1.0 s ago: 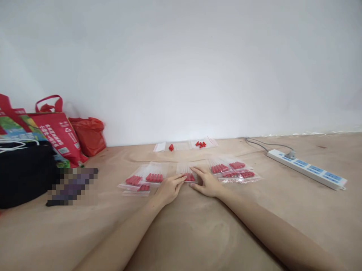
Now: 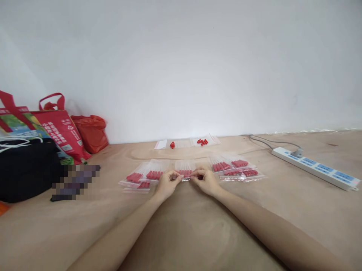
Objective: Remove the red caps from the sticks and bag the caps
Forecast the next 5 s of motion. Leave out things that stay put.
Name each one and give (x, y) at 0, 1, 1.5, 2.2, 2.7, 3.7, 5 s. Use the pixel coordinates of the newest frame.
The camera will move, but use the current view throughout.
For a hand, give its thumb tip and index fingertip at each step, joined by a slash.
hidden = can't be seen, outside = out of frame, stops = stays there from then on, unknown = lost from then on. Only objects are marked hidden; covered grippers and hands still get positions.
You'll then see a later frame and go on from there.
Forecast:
clear zip bag: (184, 170) (187, 169) (187, 169) (187, 172) (187, 174) (186, 178) (187, 178)
left hand: (183, 176)/(181, 179) (184, 179)/(187, 180) (183, 178)/(186, 182) (189, 185)/(192, 188) (183, 183)/(185, 172) stops
right hand: (191, 177)/(189, 178) (190, 177)/(190, 181) (189, 178)/(189, 181) (195, 170)/(193, 172) (199, 176)/(195, 178) (193, 187)/(191, 174) (198, 182)/(194, 173)

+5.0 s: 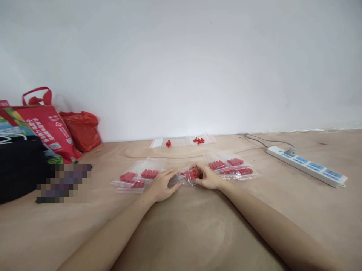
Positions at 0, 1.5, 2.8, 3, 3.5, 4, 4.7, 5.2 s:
bunch of red-capped sticks: (192, 174) (201, 167) stops
bunch of red-capped sticks: hidden (184, 175) (184, 175) (187, 180) (191, 182) (198, 182) (221, 151) (208, 165)
left hand: (180, 185)/(181, 172) (179, 184)/(180, 173) (180, 188)/(183, 176) (180, 190)/(183, 176) (181, 191)/(183, 176) (181, 191)/(183, 177) (180, 189)/(184, 176) (183, 186)/(185, 179)
right hand: (193, 182)/(190, 172) (200, 177)/(198, 170) (190, 184)/(192, 178) (190, 185)/(193, 178) (192, 189)/(195, 182) (196, 190)/(196, 186) (216, 151)/(219, 153) (204, 167)/(207, 167)

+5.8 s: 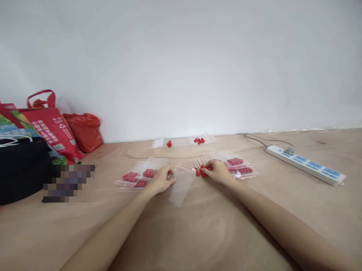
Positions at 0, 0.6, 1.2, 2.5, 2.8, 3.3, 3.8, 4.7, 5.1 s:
clear zip bag: (181, 184) (162, 170) (141, 172) stops
clear zip bag: (152, 167) (152, 167) (152, 167) (172, 169) (173, 168) (174, 170) stops
left hand: (174, 180)/(173, 176) (163, 166)/(162, 163) (145, 169)/(141, 163) (173, 180)/(174, 181) (173, 179)/(174, 181) (177, 180)/(178, 182) (177, 181)/(179, 184) (178, 179)/(180, 184) (173, 174)/(175, 177)
right hand: (204, 168)/(206, 171) (205, 167)/(208, 171) (204, 167)/(208, 170) (210, 173)/(207, 169) (205, 172)/(204, 170) (205, 169)/(208, 173) (191, 182)/(184, 180) (183, 179)/(181, 181) (180, 183)/(180, 186)

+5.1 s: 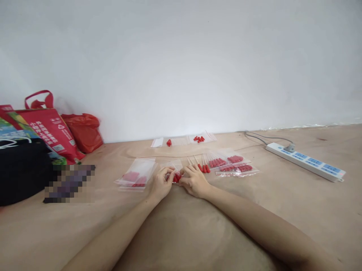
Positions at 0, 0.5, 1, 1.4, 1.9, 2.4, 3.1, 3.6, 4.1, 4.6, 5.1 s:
clear zip bag: (174, 172) (181, 188) (180, 190) (181, 185) stops
bunch of red-capped sticks: hidden hidden hidden hidden (186, 188) (189, 187) (193, 186) (208, 165) (207, 166) (203, 169) (202, 167)
left hand: (173, 173)/(174, 176) (178, 189)/(183, 178) (178, 198)/(180, 190) (177, 190)/(176, 188) (175, 189)/(175, 189) (175, 190)/(176, 188) (172, 190)/(176, 182) (171, 189)/(175, 184) (172, 189)/(175, 185) (171, 190)/(175, 183) (172, 194)/(177, 187)
right hand: (180, 182)/(180, 185) (195, 187)/(197, 190) (193, 199)/(185, 190) (196, 186)/(189, 190) (188, 197)/(187, 188) (194, 190)/(194, 187) (196, 189)/(192, 182) (211, 165)/(209, 160) (208, 164)/(203, 160) (200, 173)/(197, 163) (190, 185)/(190, 181)

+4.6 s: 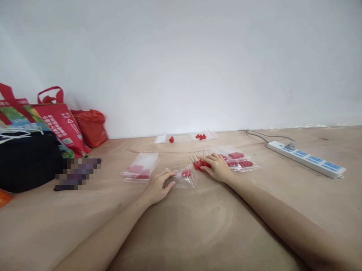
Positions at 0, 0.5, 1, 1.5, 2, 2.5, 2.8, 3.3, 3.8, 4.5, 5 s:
clear zip bag: (183, 178) (183, 179) (185, 182) (187, 179) (183, 176) (185, 181) (184, 182) (164, 166) (151, 165) (163, 163) (163, 163)
bunch of red-capped sticks: (185, 174) (185, 174) (187, 180) (196, 172) (213, 146) (205, 157) hidden hidden hidden hidden (208, 161)
left hand: (174, 181)/(178, 176) (174, 186)/(179, 179) (176, 189)/(181, 173) (178, 191)/(181, 173) (176, 191)/(179, 176) (173, 179)/(173, 176) (173, 179)/(171, 174) (153, 165)/(154, 156) (141, 167)/(142, 158) (133, 164)/(132, 161) (135, 168)/(128, 170)
right hand: (202, 167)/(198, 158) (192, 178)/(192, 174) (193, 184)/(191, 179) (201, 176)/(198, 171) (216, 145)/(215, 142) (203, 162)/(196, 161) (198, 167)/(194, 161) (198, 169)/(196, 162) (198, 168)/(197, 164) (196, 172)/(193, 168) (185, 186)/(184, 179)

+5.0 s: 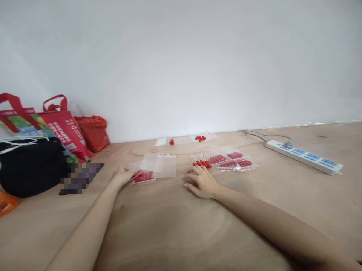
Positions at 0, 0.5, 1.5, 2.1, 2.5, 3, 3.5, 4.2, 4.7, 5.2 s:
clear zip bag of red-capped sticks: (137, 172) (148, 172) (178, 171) (179, 171) (180, 172) (184, 178) (192, 185) stops
right hand: (186, 187)/(185, 179) (186, 186)/(185, 180) (192, 178)/(192, 180) (188, 180)/(188, 182) (188, 180)/(187, 182) (196, 185)/(196, 187) (208, 180)/(201, 179) unknown

